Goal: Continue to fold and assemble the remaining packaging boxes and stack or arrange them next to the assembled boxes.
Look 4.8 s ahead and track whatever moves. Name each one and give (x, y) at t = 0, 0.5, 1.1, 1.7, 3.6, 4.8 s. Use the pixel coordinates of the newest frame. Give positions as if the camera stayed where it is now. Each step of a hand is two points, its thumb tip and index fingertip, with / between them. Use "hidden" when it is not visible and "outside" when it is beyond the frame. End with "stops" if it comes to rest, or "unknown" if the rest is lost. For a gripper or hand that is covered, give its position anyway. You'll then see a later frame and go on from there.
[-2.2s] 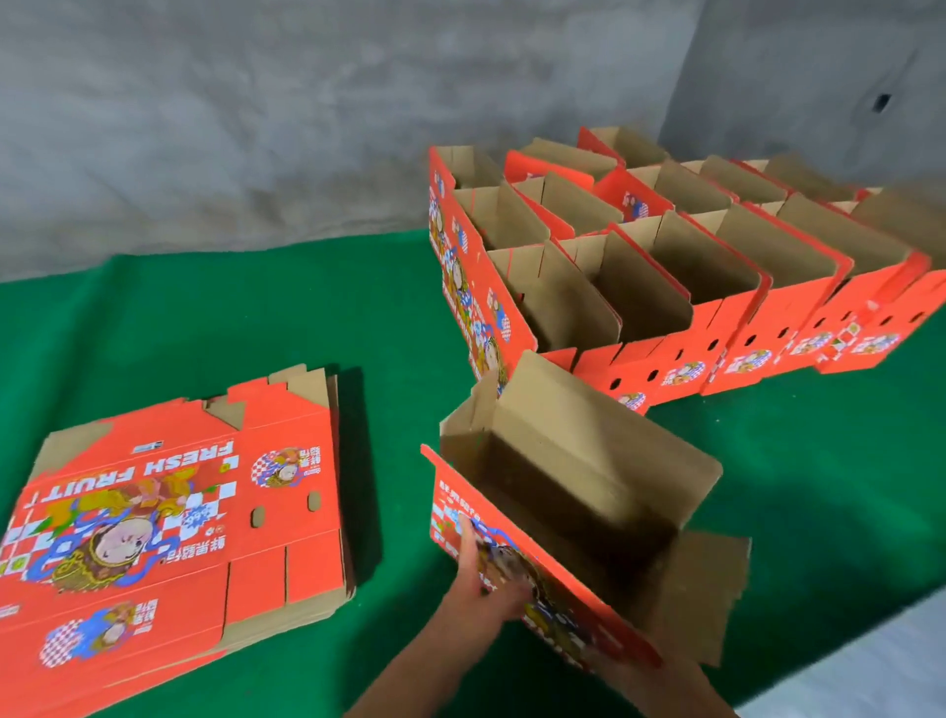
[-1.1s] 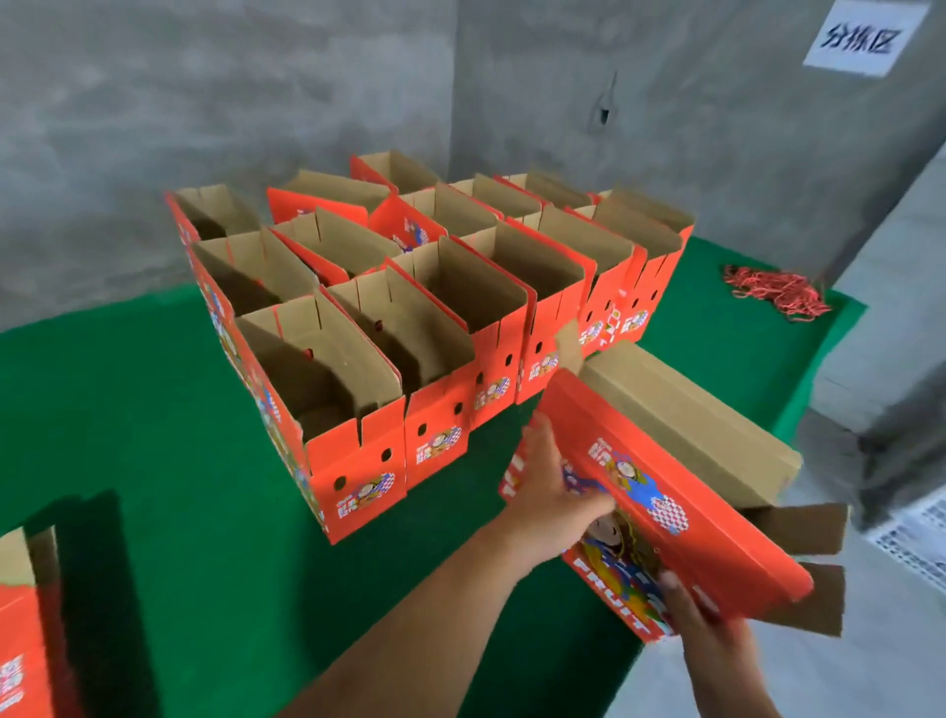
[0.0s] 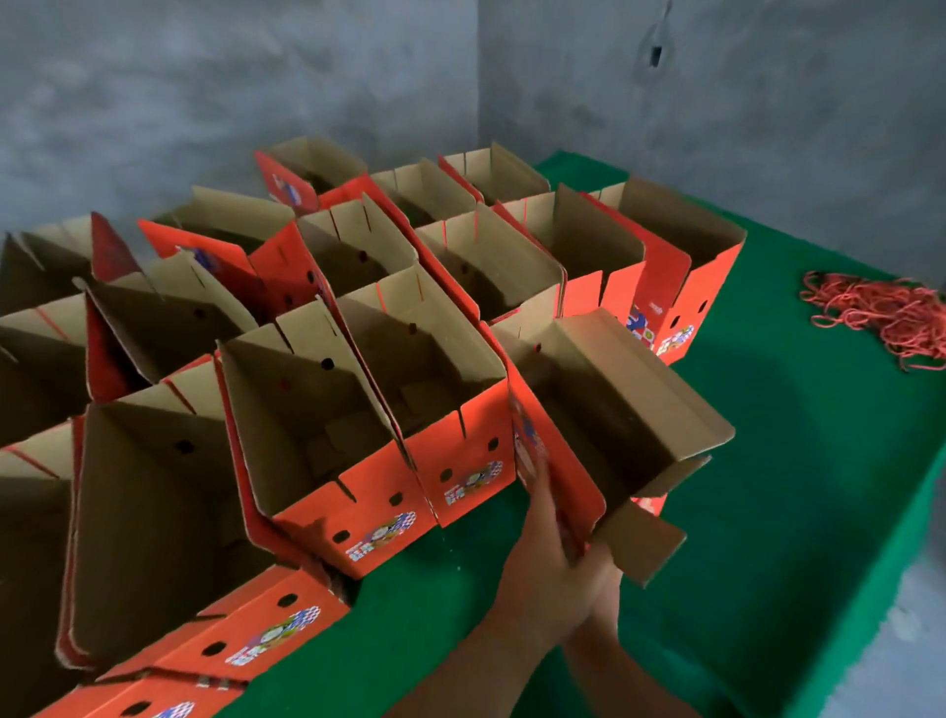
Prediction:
red fruit packaging box: (599, 422) (570, 363) (587, 384) stops
left hand: (613, 539)/(550, 450) (556, 424)/(540, 403) outside/(234, 708) outside unknown
right hand: (568, 516)/(568, 519) (550, 487)/(586, 427) outside outside unknown

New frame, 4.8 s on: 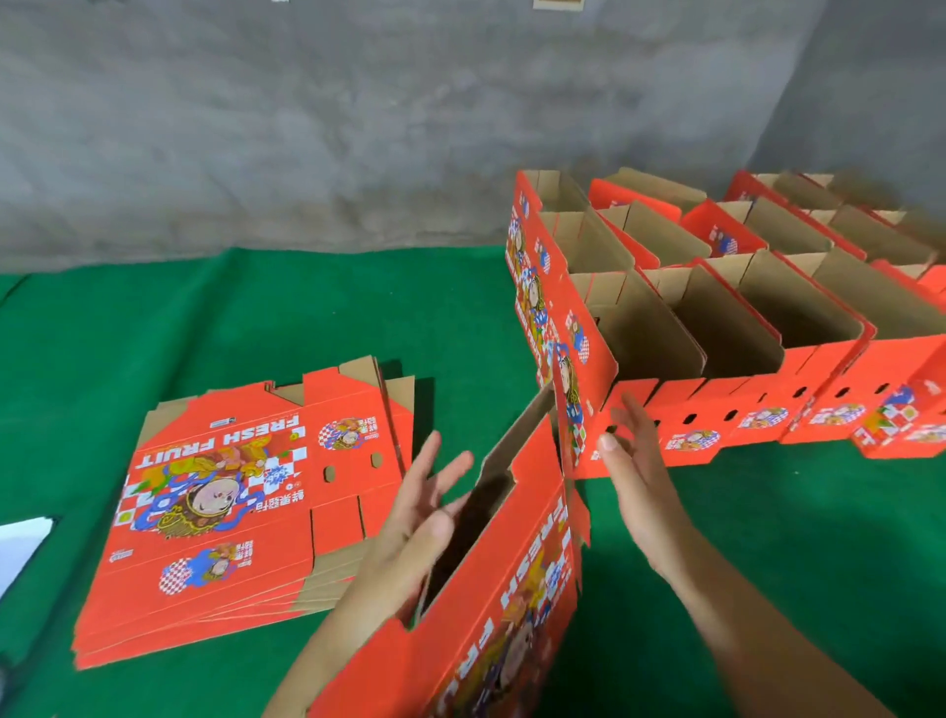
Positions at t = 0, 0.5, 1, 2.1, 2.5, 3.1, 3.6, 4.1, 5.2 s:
red fruit packaging box: (488, 585) (480, 559) (514, 537) (538, 515) (515, 499) (511, 466) (525, 466) (527, 467) (504, 427)
left hand: (460, 469)/(472, 428) (370, 484)/(377, 454) (318, 407)/(376, 446) (466, 472)/(394, 395) (412, 446)/(369, 385) (430, 464)/(455, 398) (462, 441)/(465, 402) (474, 403)/(446, 377) (381, 500)/(365, 394)
right hand: (601, 438)/(610, 389) (573, 483)/(590, 479) (642, 494)/(653, 509) (652, 468)/(689, 424) (542, 484)/(556, 459) (527, 463)/(556, 380) (631, 464)/(667, 410) (610, 394)/(626, 407) (617, 405)/(581, 431)

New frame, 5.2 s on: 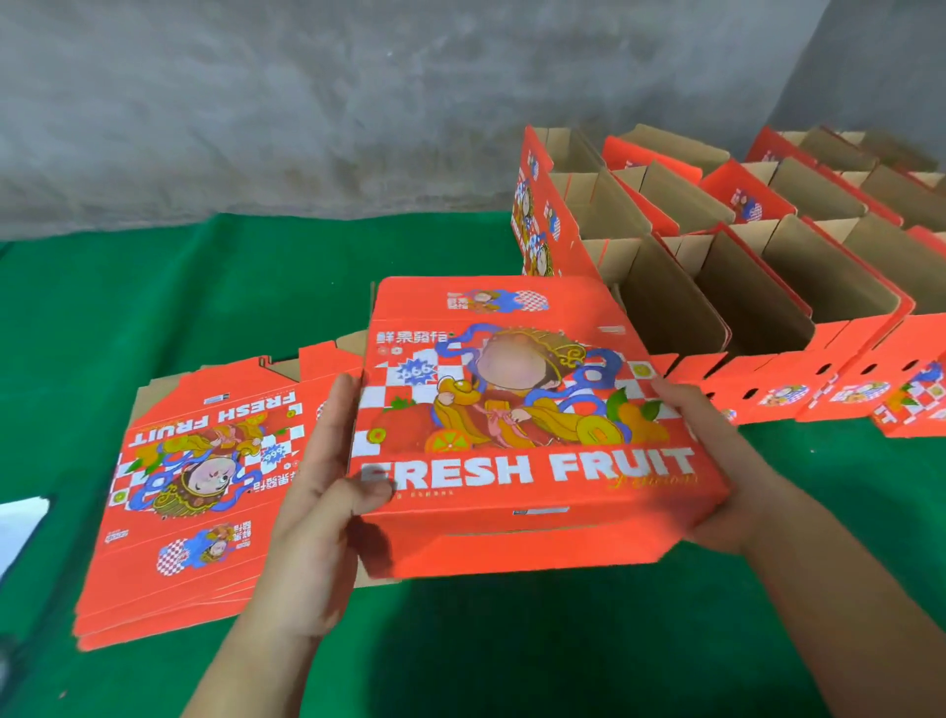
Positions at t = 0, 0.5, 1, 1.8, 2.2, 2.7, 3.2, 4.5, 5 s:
red fruit packaging box: (525, 422) (612, 493) (771, 498) (713, 461) (719, 459) (660, 479) (611, 351) hidden hidden
left hand: (386, 494)/(365, 378) (501, 472)/(459, 426) (719, 517)/(661, 464) (660, 506)/(620, 457) (676, 508)/(617, 455) (635, 561)/(584, 503) (543, 398)/(530, 379) unknown
right hand: (645, 391)/(602, 418) (658, 622)/(734, 485) (702, 658)/(807, 598) (658, 619)/(699, 582) (673, 604)/(710, 573) (414, 585)/(419, 595) (578, 483)/(619, 431) unknown

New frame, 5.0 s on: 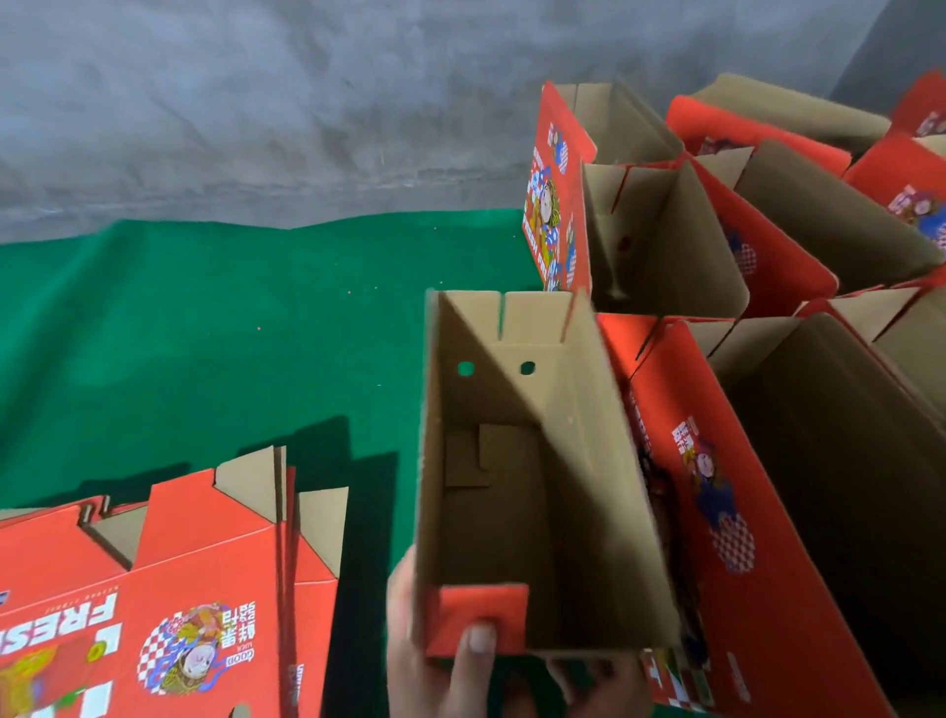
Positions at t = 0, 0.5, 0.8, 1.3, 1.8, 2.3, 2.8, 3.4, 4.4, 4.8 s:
red fruit packaging box: hidden (576, 283) (571, 285) (567, 371) stops
red fruit packaging box: (148, 607) (148, 607) (148, 607) (148, 607) (185, 673) (464, 658) outside (492, 590) outside outside

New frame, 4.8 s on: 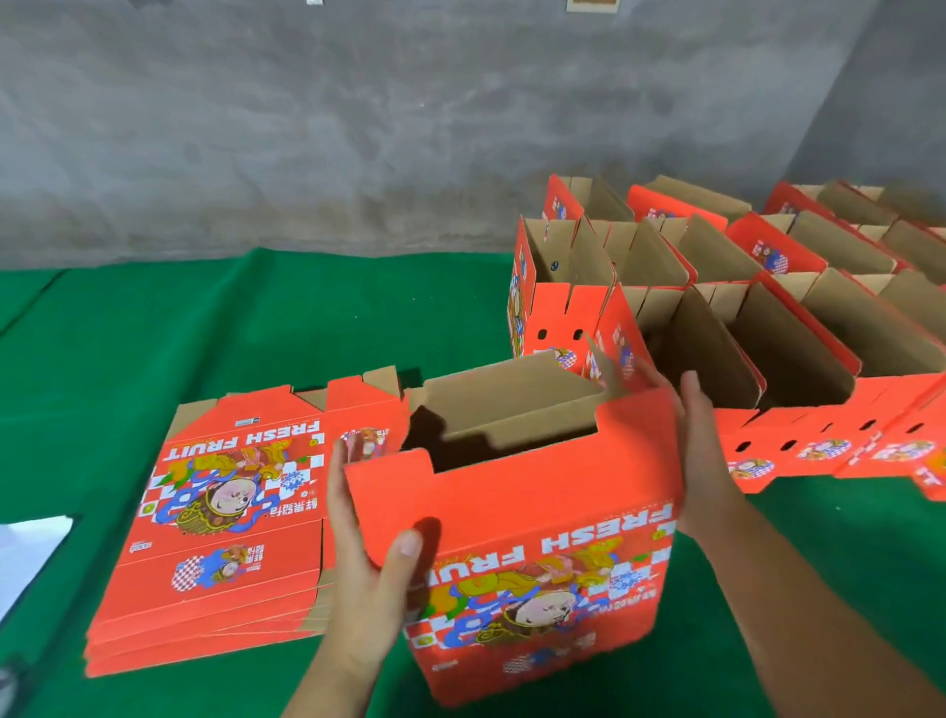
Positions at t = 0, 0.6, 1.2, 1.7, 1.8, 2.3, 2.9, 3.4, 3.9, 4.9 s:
red fruit packaging box: (525, 526) (541, 538) (536, 527) (540, 531) (540, 531) (540, 514) (539, 528) (540, 527) (558, 542) (554, 479)
left hand: (431, 533)/(347, 451) (460, 549)/(459, 531) (430, 489)/(338, 419) (475, 479)/(491, 428) (485, 479)/(513, 446) (526, 417)/(518, 364) (520, 451)/(507, 416) (491, 401)/(482, 387) (427, 414)/(474, 459) (393, 443)/(415, 451)
right hand: (670, 373)/(617, 365) (649, 476)/(675, 415) (627, 480)/(688, 425) (638, 494)/(638, 420) (641, 494)/(639, 422) (669, 497)/(646, 428) (583, 439)/(599, 421) (593, 413)/(595, 424) (696, 387)/(656, 420) (626, 558)/(662, 450)

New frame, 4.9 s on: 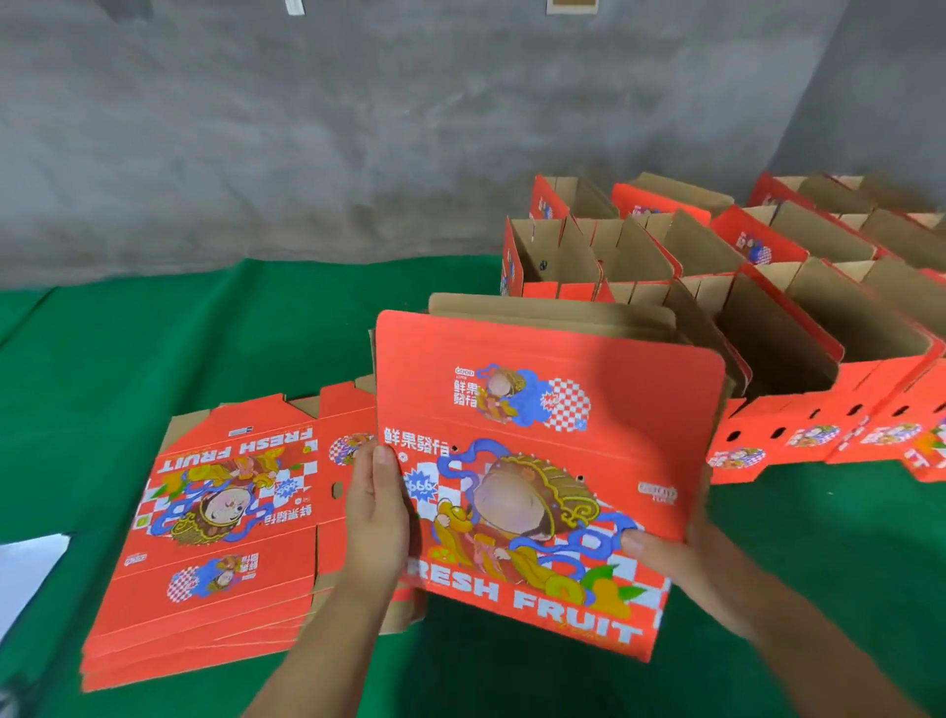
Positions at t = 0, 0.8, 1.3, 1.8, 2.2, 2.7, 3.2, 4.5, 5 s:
red fruit packaging box: (544, 474) (585, 383) (550, 331) (555, 331) (495, 319) (522, 313) (511, 257) (516, 272) (516, 272)
red fruit packaging box: (236, 518) (236, 518) (236, 518) (236, 518) (236, 518) (236, 518) (236, 518) (285, 547) (454, 533)
left hand: (385, 445)/(408, 453) (525, 421)/(542, 442) (505, 376)/(519, 426) (511, 379)/(521, 424) (457, 379)/(492, 406) (484, 380)/(502, 416) (484, 297)/(493, 318) (375, 521)/(347, 483) (287, 519)/(301, 536)
right hand: (617, 548)/(651, 441) (558, 484)/(636, 461) (532, 460)/(601, 425) (556, 446)/(591, 414) (521, 411)/(522, 395) (542, 410)/(555, 387) (499, 332)/(550, 318) (385, 499)/(422, 465) unknown

